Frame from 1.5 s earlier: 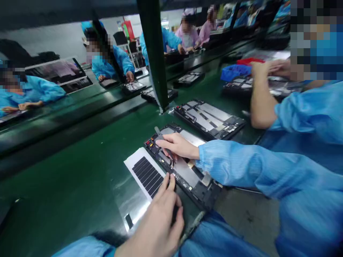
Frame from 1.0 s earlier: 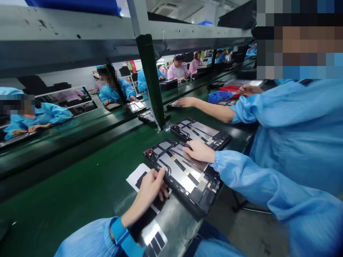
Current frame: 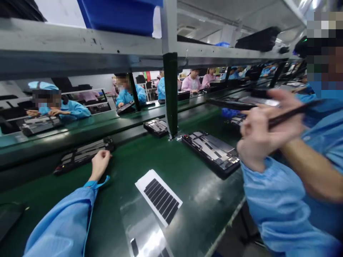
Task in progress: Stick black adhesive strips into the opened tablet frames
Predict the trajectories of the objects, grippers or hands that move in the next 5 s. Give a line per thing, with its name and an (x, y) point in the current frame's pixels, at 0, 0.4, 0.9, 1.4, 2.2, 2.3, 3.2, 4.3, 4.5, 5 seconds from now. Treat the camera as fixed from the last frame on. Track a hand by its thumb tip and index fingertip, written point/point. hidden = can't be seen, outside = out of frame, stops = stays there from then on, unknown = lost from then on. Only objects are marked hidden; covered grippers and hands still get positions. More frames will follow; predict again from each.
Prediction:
opened black tablet frame: (85, 155) (65, 164) stops
opened black tablet frame: (158, 126) (158, 126) (153, 125) (155, 153) (180, 177) stops
black tweezers: (167, 145) (163, 136) (157, 131) (171, 162) (203, 188) (194, 182) (192, 206) (179, 168) (178, 168) (177, 178)
long black adhesive strip: hidden hidden hidden hidden hidden (172, 237) (172, 237) (170, 183) stops
left hand: (111, 151)/(112, 154) (152, 200)/(154, 180) (151, 208)/(153, 190) (146, 209)/(152, 192) (155, 209)/(165, 205) (158, 212)/(166, 208) (167, 225)/(175, 217) (156, 191)/(164, 179) (157, 191)/(164, 179) (157, 195)/(166, 185)

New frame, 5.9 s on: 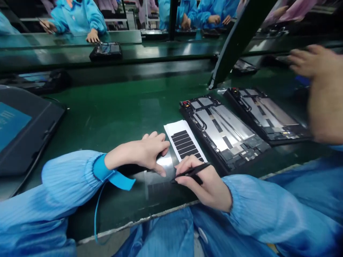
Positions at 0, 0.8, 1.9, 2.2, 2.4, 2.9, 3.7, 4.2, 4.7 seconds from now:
opened black tablet frame: (222, 131) (222, 131) (222, 131) (222, 131) (222, 131) (222, 131) (222, 132) (203, 80) (120, 64)
black tweezers: (192, 171) (269, 110) (202, 105) (202, 104) (205, 102) (205, 102) (231, 91) (228, 89) (197, 99)
short black adhesive strip: (171, 187) (229, 142) (203, 129) (203, 129) (204, 127) (203, 127) hidden hidden hidden
left hand: (165, 175)/(161, 157) (190, 159)/(179, 153) (191, 142)/(198, 142) (191, 142)/(198, 144) (190, 141)/(200, 138) (191, 145)/(203, 137) (208, 119)/(188, 129) (174, 64)/(166, 69) (134, 73)/(131, 73)
right hand: (179, 176)/(181, 176) (237, 122)/(241, 122) (195, 104)/(197, 109) (196, 104)/(197, 109) (197, 101)/(200, 107) (199, 98)/(202, 105) (223, 105)/(223, 102) (225, 93)/(220, 95) (198, 103)/(197, 102)

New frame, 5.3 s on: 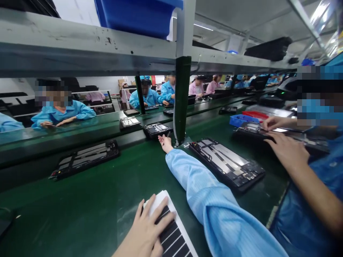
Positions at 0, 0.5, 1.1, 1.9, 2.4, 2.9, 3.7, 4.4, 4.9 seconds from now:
opened black tablet frame: (158, 131) (154, 146) (187, 191) stops
black tweezers: (163, 138) (164, 153) (264, 233) (208, 241) (196, 181) (187, 179) (197, 182) outside (174, 249)
long black adhesive strip: hidden hidden outside outside (183, 207) (176, 199) (177, 202) hidden hidden
left hand: (155, 234)/(175, 212) (155, 250)/(167, 222) (160, 246)/(171, 226) outside/(178, 244) (176, 240)/(171, 231) (169, 220)/(165, 218) (172, 217)/(174, 222) outside outside
right hand: (159, 133)/(159, 134) (155, 155)/(157, 163) (240, 227)/(241, 248) outside/(199, 256) (185, 191)/(191, 194) (176, 183)/(183, 190) (184, 185)/(191, 189) outside outside

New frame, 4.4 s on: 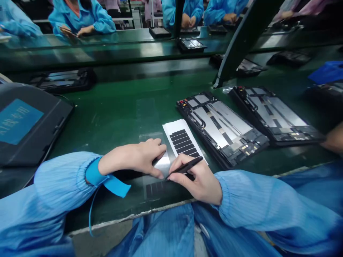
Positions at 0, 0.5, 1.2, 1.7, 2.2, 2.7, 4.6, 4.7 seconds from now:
opened black tablet frame: (221, 128) (221, 128) (221, 128) (221, 128) (221, 128) (221, 128) (124, 63) (125, 64)
black tweezers: (185, 168) (209, 150) (199, 103) (199, 101) (201, 99) (203, 100) (211, 101) (209, 103)
short black adhesive strip: (165, 187) (179, 175) (205, 122) (204, 125) (204, 125) (204, 125) hidden hidden
left hand: (165, 176)/(160, 160) (164, 174)/(158, 162) (192, 142)/(192, 140) (193, 143)/(195, 144) (191, 142)/(195, 145) (192, 146)/(196, 149) (133, 59)/(132, 62) (134, 64)/(133, 66)
right hand: (171, 177)/(172, 178) (196, 154)/(194, 158) (193, 104)/(197, 112) (194, 102)/(196, 112) (195, 101)/(196, 107) (197, 100)/(198, 107) (205, 106)/(206, 111) (204, 108)/(206, 111)

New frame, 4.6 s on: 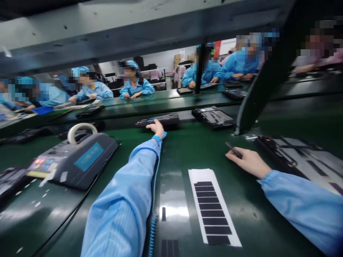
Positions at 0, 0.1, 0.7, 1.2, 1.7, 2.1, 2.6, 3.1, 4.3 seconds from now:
opened black tablet frame: (159, 122) (159, 122) (151, 124) stops
opened black tablet frame: (213, 118) (213, 118) (213, 118) (199, 115) (217, 146) (273, 202) (265, 193) stops
black tweezers: (234, 150) (232, 151) (220, 128) (210, 124) (256, 163) outside (262, 228) (258, 229) (269, 181)
long black adhesive strip: hidden hidden hidden hidden hidden (220, 230) (220, 230) (220, 231) (242, 189)
left hand: (164, 115)/(163, 116) (165, 118)/(164, 118) (216, 196)/(222, 181) (218, 203)/(219, 187) (214, 196)/(215, 189) (216, 193)/(214, 196) (225, 228)/(218, 205) (224, 229)/(217, 204) (226, 197)/(232, 194)
right hand: (227, 154)/(230, 158) (227, 155)/(230, 159) (218, 123)/(214, 125) (208, 117)/(208, 123) (240, 158)/(236, 175) outside (244, 233)/(241, 228) (243, 233)/(242, 231) (250, 177)/(258, 188)

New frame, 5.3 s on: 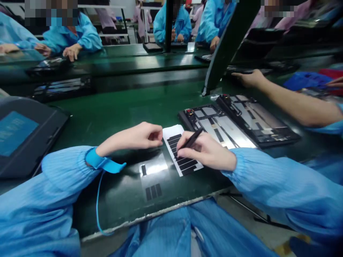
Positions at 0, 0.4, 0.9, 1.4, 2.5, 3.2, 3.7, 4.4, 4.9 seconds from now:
opened black tablet frame: (217, 132) (217, 132) (217, 132) (217, 132) (217, 132) (217, 132) (220, 142) (225, 134) (158, 83)
black tweezers: (189, 143) (171, 173) (173, 170) (209, 116) (204, 113) (205, 111) (218, 108) (231, 117) (210, 118)
short black adhesive strip: (159, 190) (159, 190) (158, 189) (205, 138) (200, 137) (200, 137) hidden hidden hidden
left hand: (162, 144)/(160, 145) (155, 183)/(157, 158) (155, 185)/(159, 159) (186, 136)/(188, 132) (188, 147)/(193, 151) (189, 151)/(194, 153) (201, 137)/(190, 144) (222, 125)/(208, 126) (140, 81)/(139, 80)
right hand: (177, 152)/(179, 151) (157, 186)/(161, 183) (157, 183)/(161, 182) (203, 117)/(208, 124) (197, 116)/(201, 121) (199, 113)/(201, 118) (215, 113)/(215, 120) (233, 119)/(231, 123) (208, 120)/(209, 125)

